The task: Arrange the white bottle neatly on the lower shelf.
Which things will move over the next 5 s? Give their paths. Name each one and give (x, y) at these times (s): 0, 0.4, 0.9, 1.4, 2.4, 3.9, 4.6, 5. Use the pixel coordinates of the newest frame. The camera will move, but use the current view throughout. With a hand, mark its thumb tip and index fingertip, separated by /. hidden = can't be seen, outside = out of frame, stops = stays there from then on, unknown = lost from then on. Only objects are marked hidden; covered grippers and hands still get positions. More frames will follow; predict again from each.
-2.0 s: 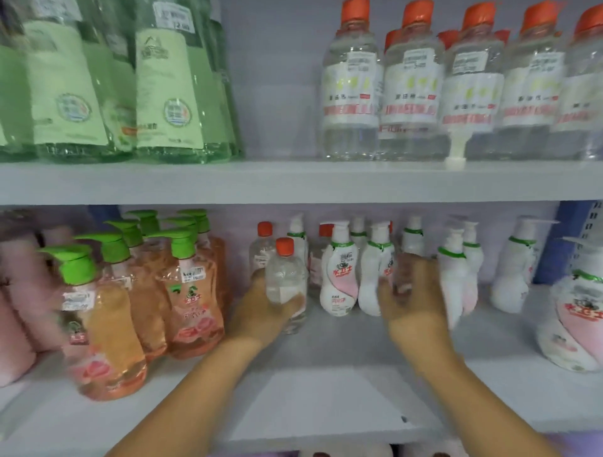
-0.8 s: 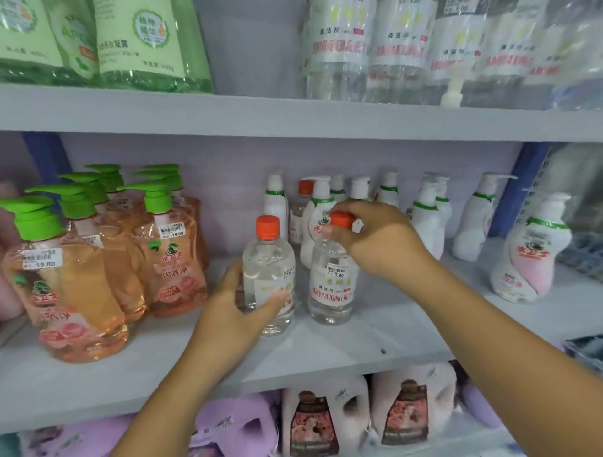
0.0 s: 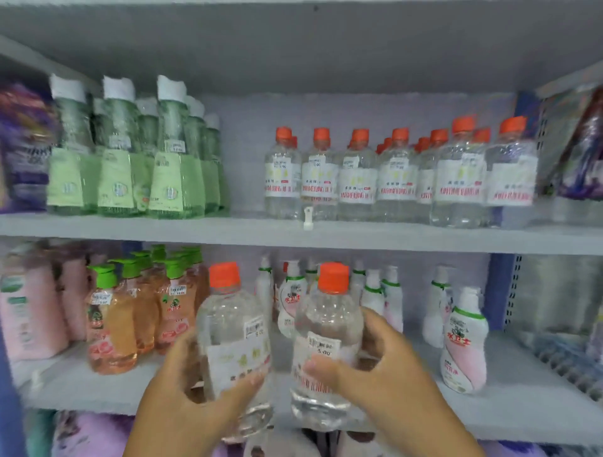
clear bottle with orange cap: (234, 353) (335, 135) (371, 171) (366, 172) (368, 173) stops
clear bottle with orange cap: (326, 349) (433, 137) (419, 170) (413, 171) (414, 174) stops
clear bottle with orange cap: (283, 283) (283, 283) (283, 283) (283, 283) (283, 283) (283, 283) (283, 283) (291, 294)
white pump bottle: (292, 300) (292, 300) (292, 300) (292, 300) (292, 300) (239, 294) (232, 295) (232, 295)
white pump bottle: (320, 293) (320, 293) (320, 293) (320, 293) (320, 293) (321, 299) (407, 325) (407, 319)
left hand: (265, 384)/(234, 334) (381, 162)/(336, 136) (399, 184)/(381, 176) (382, 184)/(355, 178) (387, 184)/(360, 177) (246, 291)/(231, 277) (275, 286)/(270, 280) (296, 265)/(291, 265)
right hand: (306, 376)/(319, 320) (408, 144)/(423, 127) (400, 172)/(444, 154) (399, 196)/(445, 141) (409, 128)/(420, 140) (305, 297)/(330, 279) (386, 325)/(407, 319) (343, 298)/(343, 289)

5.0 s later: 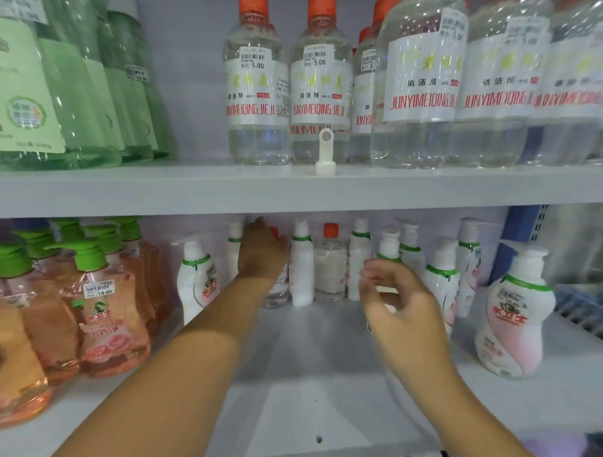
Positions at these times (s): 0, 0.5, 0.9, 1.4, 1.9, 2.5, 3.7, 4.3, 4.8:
clear bottle with orange cap: (276, 271) (269, 282) (264, 325) (283, 348) (267, 328) outside (263, 104) stops
clear bottle with orange cap: (331, 263) (328, 268) (320, 297) (302, 359) (349, 388) hidden (327, 47) (336, 62) (339, 67)
left hand: (281, 234)/(273, 234) (258, 243)/(255, 224) (251, 291)/(247, 273) (268, 362)/(253, 305) (296, 393)/(258, 338) unknown
right hand: (362, 282)/(363, 269) (328, 230)/(329, 237) (332, 255)/(326, 248) (305, 350)/(335, 304) (318, 397)/(341, 348) unknown

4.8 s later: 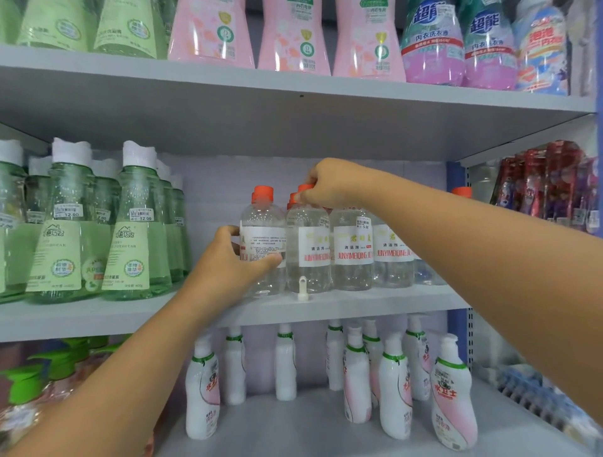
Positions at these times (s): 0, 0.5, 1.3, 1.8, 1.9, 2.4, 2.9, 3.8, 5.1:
clear bottle with orange cap: (263, 242) (262, 241) (261, 240) (255, 240) (253, 240) (247, 236) (242, 240) stops
white pump bottle: (396, 388) (396, 388) (396, 388) (396, 388) (396, 388) (396, 388) (396, 388) (414, 392) (486, 359)
white pump bottle: (453, 395) (453, 395) (453, 395) (453, 395) (453, 395) (453, 395) (452, 390) (486, 393) (512, 379)
left hand: (281, 251)/(249, 229) (282, 250)/(245, 227) (278, 247)/(252, 231) (279, 249)/(250, 229) (277, 251)/(245, 229) (278, 257)/(240, 226) (409, 407)/(390, 383) (417, 419)/(410, 393) (494, 389)/(487, 372)
right hand: (297, 198)/(313, 201) (295, 191)/(309, 205) (296, 199)/(310, 203) (471, 227)/(488, 218) (466, 243)/(471, 229) (460, 252)/(468, 235) (453, 407)/(463, 379) (496, 403)/(483, 375) (504, 409)/(519, 382)

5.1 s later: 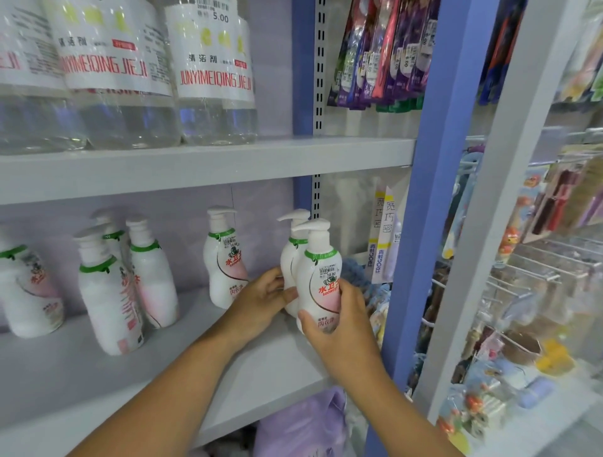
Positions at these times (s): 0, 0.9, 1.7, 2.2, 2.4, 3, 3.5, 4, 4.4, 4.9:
white pump bottle: (295, 259) (297, 229) stops
white pump bottle: (109, 295) (109, 295) (201, 300) (242, 280) (244, 277) (246, 272) (244, 257) stops
white pump bottle: (226, 261) (222, 284) (270, 302) (274, 298) (272, 296) stops
white pump bottle: (153, 275) (153, 275) (153, 275) (153, 275) (153, 275) (153, 275) (153, 275) (157, 312) (189, 323) (199, 316)
white pump bottle: (113, 237) (113, 237) (113, 237) (113, 237) (113, 237) (113, 237) (113, 237) (108, 262) (136, 298) (164, 296)
left hand: (300, 291)/(301, 272) (156, 319)/(157, 317) (229, 324)/(195, 296) (246, 313)/(248, 291) (250, 311)/(253, 286) (252, 308)/(254, 289) (82, 294)/(85, 282) (139, 274)/(116, 267) (149, 326)/(158, 297) (173, 323)/(178, 302)
right hand: (301, 314)/(329, 280) (191, 329)/(226, 291) (233, 344)/(277, 304) (247, 335)/(289, 293) (245, 332)/(290, 290) (247, 330)/(291, 291) (133, 304)/(179, 269) (145, 339)/(159, 308) (181, 351)/(217, 291) (174, 345)/(227, 299)

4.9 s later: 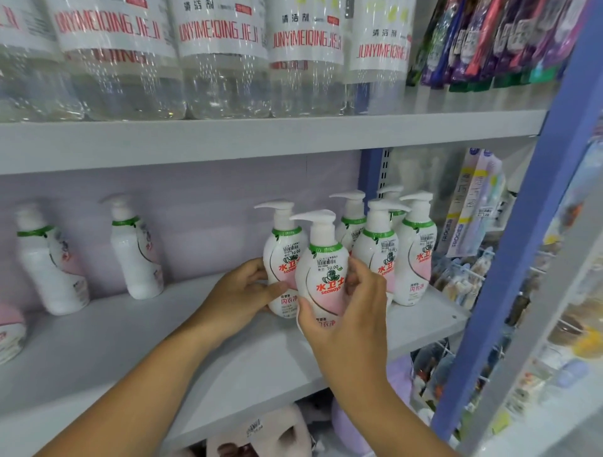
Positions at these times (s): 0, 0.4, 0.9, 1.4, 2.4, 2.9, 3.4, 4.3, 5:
white pump bottle: (9, 330) (9, 330) (9, 330) (9, 330) (9, 330) (9, 330) (9, 330) (9, 330) outside
white pump bottle: (284, 259) (294, 253) (299, 252) (299, 236) stops
left hand: (287, 285)/(285, 267) (295, 291)/(297, 266) (300, 288)/(302, 264) (306, 297)/(293, 284) (363, 306)/(320, 291) (359, 302)/(313, 292) (360, 300)/(311, 287) (338, 296)/(280, 279) outside
right hand: (299, 301)/(347, 260) (302, 320)/(345, 290) (311, 319)/(350, 282) (416, 286)/(432, 261) (392, 298)/(414, 257) (388, 296)/(411, 255) (392, 283)/(416, 247) (420, 294)/(446, 250) (104, 278)/(141, 250)

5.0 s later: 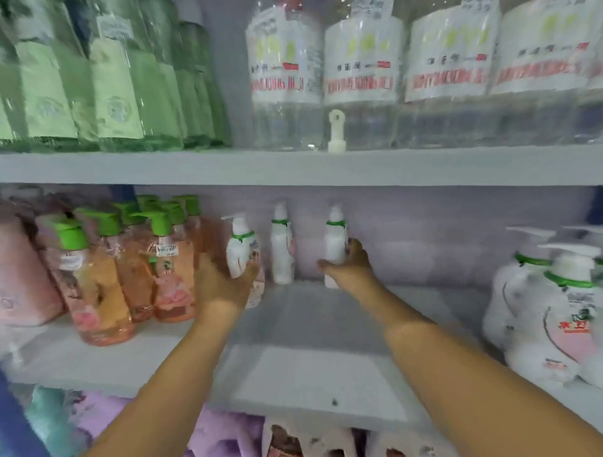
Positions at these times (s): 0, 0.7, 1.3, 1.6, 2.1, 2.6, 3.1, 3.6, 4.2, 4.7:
white pump bottle: (244, 262) (327, 277) (443, 277) (447, 273) (455, 271) stops
white pump bottle: (335, 247) (455, 321) (464, 318) (472, 311) (480, 311) (466, 307) (466, 306) (478, 311) (484, 314) (484, 314)
left hand: (257, 260)/(232, 254) (329, 294)/(328, 271) (434, 316)/(444, 294) (438, 314)/(447, 289) (428, 296)/(427, 280) (482, 354)/(443, 320) (476, 351)/(443, 318) (485, 326)/(471, 306) (362, 289)/(351, 281) (292, 247)/(277, 236)
right hand: (315, 264)/(338, 248) (413, 340)/(459, 319) (435, 358)/(490, 341) (433, 343)/(503, 329) (456, 358)/(515, 332) outside outside outside (566, 408)/(571, 376) (281, 277)/(295, 263)

